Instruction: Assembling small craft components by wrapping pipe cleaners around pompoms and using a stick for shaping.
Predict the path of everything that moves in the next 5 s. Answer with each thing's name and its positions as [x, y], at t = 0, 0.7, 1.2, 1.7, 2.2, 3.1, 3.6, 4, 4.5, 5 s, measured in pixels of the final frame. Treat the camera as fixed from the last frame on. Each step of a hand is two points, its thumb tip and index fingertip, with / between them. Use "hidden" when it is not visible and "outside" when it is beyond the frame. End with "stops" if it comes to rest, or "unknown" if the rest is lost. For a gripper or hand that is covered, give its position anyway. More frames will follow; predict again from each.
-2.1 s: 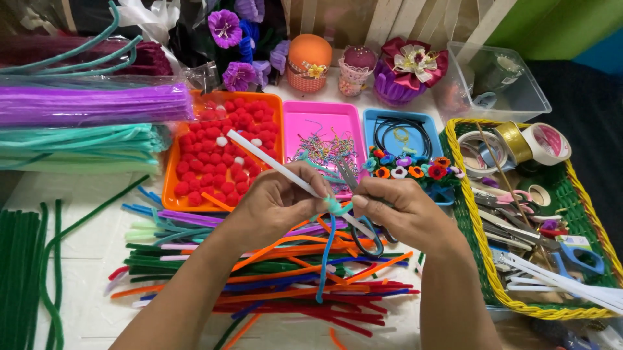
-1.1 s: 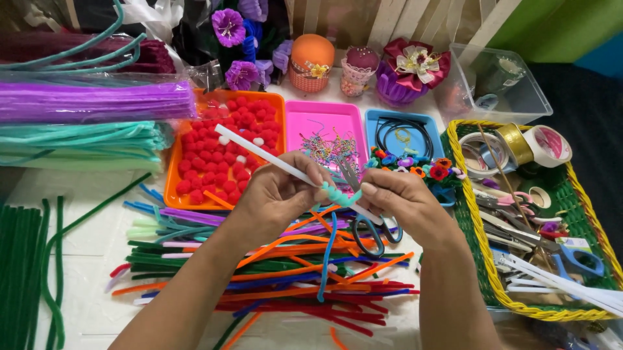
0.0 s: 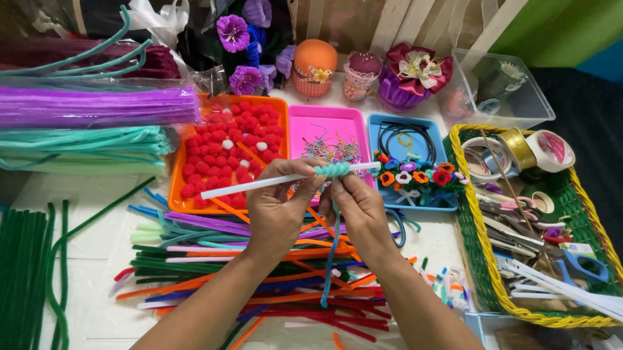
white plastic stick: [290, 180] [304, 190] [284, 178] [281, 172] [295, 179] [283, 188] [278, 198] [269, 206] [282, 231] [291, 240]
mint green pipe cleaner: [333, 171] [345, 176] [337, 175] [332, 170] [341, 175] [341, 179] stops
left hand: [324, 176]/[315, 173] [324, 183]/[347, 162] [317, 181]/[321, 166] [312, 177]/[317, 162] [330, 183]/[332, 166] [339, 190]/[338, 168] [335, 190]/[337, 169] [328, 183]/[335, 169] [324, 187]/[343, 186] [323, 191]/[342, 185]
right hand: [331, 182]/[316, 198] [345, 193]/[336, 204] [332, 197]/[328, 207] [348, 176]/[334, 168] [348, 176]/[338, 180] [356, 178]/[346, 176] [345, 183]/[340, 183] [344, 177]/[329, 176] [348, 188]/[336, 196] [342, 195]/[334, 199]

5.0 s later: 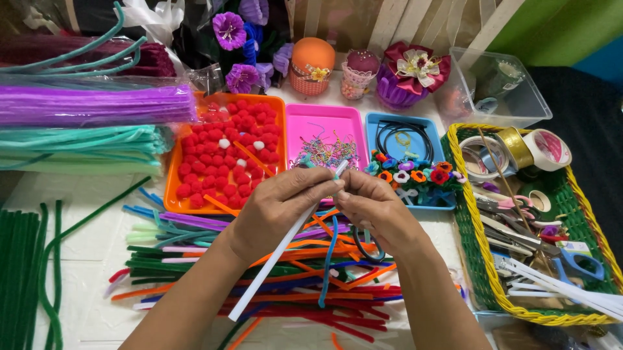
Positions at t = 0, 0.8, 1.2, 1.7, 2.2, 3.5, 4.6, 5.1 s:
white plastic stick: [289, 239] [313, 263] [324, 141] [339, 158] [356, 176] [348, 200] hidden hidden
mint green pipe cleaner: [337, 180] [330, 197] [324, 201] [333, 190] [343, 179] [384, 189] [336, 203] [290, 177]
left hand: [321, 190]/[341, 184] [320, 194]/[332, 182] [322, 186]/[311, 208] [323, 170]/[327, 194] [325, 187]/[332, 182] [327, 211]/[324, 199] [335, 209]/[339, 192] [287, 180]/[300, 164]
right hand: [341, 194]/[332, 198] [336, 201]/[331, 205] [336, 195]/[323, 205] [353, 189]/[338, 197] [352, 181]/[346, 181] [367, 193]/[372, 191] [353, 183]/[328, 150] [333, 225]/[339, 230]

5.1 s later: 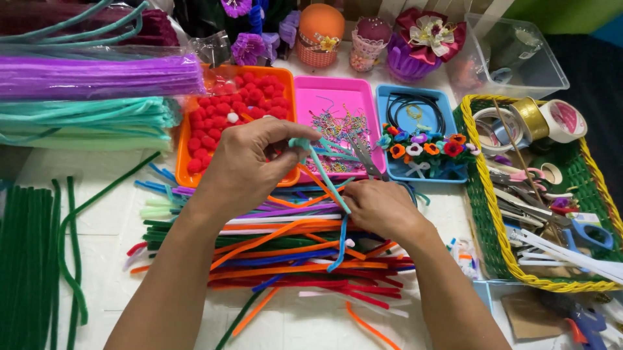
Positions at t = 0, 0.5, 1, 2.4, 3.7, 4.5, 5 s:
mint green pipe cleaner: [307, 149] [306, 166] [317, 168] [319, 214] [312, 199] [309, 194] [309, 193]
blue pipe cleaner: [343, 238] [357, 220] [348, 181] [386, 132] [334, 141] [339, 155] [340, 157]
left hand: [303, 153]/[317, 135] [305, 154]/[315, 141] [319, 155]/[329, 143] [333, 180]/[334, 172] [322, 144]/[324, 142] [328, 151]/[333, 146] [327, 146]/[332, 153]
right hand: [345, 200]/[351, 205] [376, 183]/[366, 176] [353, 149]/[355, 84] [419, 102]/[426, 86] [343, 155]/[339, 167] [345, 162]/[341, 182] [350, 163]/[345, 184]

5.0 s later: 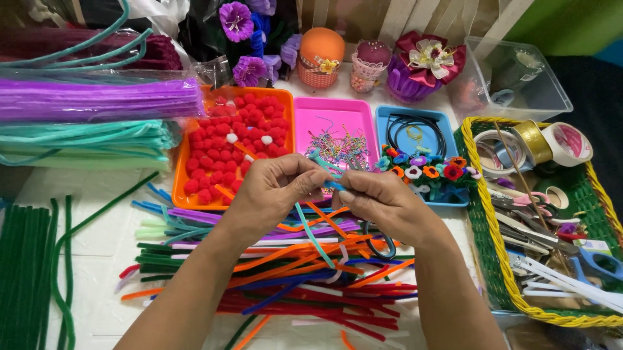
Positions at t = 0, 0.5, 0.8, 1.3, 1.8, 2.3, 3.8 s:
blue pipe cleaner: [334, 186] [336, 195] [328, 178] [332, 192] [324, 177] [324, 185] [324, 190]
left hand: [322, 172]/[328, 179] [331, 193]/[330, 197] [324, 166]/[326, 174] [325, 191]/[325, 187] [324, 163]/[322, 168] [322, 171]/[324, 170] [323, 178]/[322, 182]
right hand: [345, 189]/[340, 210] [350, 195]/[339, 215] [328, 182]/[336, 210] [342, 197]/[345, 221] [320, 187]/[322, 207] [332, 194]/[339, 217] [332, 190]/[330, 213]

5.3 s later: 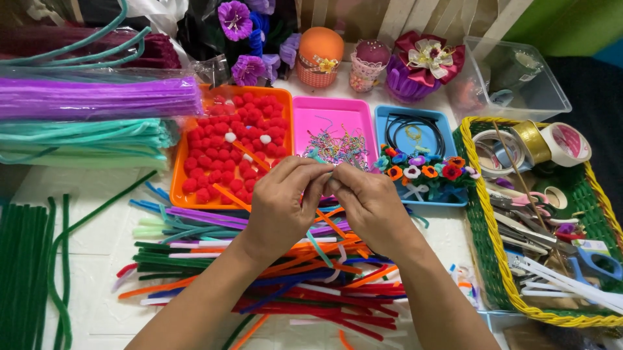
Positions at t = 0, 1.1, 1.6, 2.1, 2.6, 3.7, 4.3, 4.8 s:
mint green pipe cleaner: [313, 241] [305, 203] [316, 190] [326, 173] [320, 166] [329, 172] [321, 165] [328, 169]
blue pipe cleaner: hidden [339, 156] [330, 160] [351, 149] hidden hidden hidden hidden
left hand: [327, 173]/[334, 168] [291, 195]/[297, 182] [310, 186]/[320, 175] [327, 184]/[336, 157] [317, 175]/[326, 155] [329, 177]/[332, 169] [325, 168]/[326, 169] [328, 173]/[332, 158]
right hand: [335, 178]/[327, 193] [348, 165]/[330, 167] [333, 172]/[325, 172] [350, 159]/[334, 164] [322, 189]/[322, 192] [342, 174]/[332, 185] [337, 171]/[332, 178] [343, 165]/[332, 171]

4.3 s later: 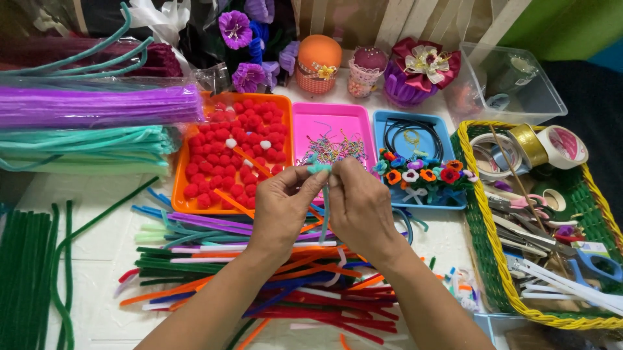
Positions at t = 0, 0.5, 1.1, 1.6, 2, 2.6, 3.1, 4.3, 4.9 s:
mint green pipe cleaner: [320, 170] [327, 174] [331, 178] [333, 181] [331, 176] [322, 187] [322, 184] [324, 176] [321, 174]
left hand: [325, 173]/[326, 173] [328, 178]/[332, 163] [328, 183]/[332, 172] [329, 185]/[333, 178] [334, 186]/[328, 181] [319, 199]/[319, 207] [322, 198]/[323, 190] [318, 180]/[324, 175] [318, 186]/[322, 173]
right hand: [336, 175]/[331, 183] [343, 170]/[332, 176] [345, 177]/[336, 188] [342, 181]/[337, 196] [347, 175]/[335, 187] [334, 188]/[325, 197] [338, 185]/[331, 193] [333, 180]/[327, 187] [333, 178]/[331, 179]

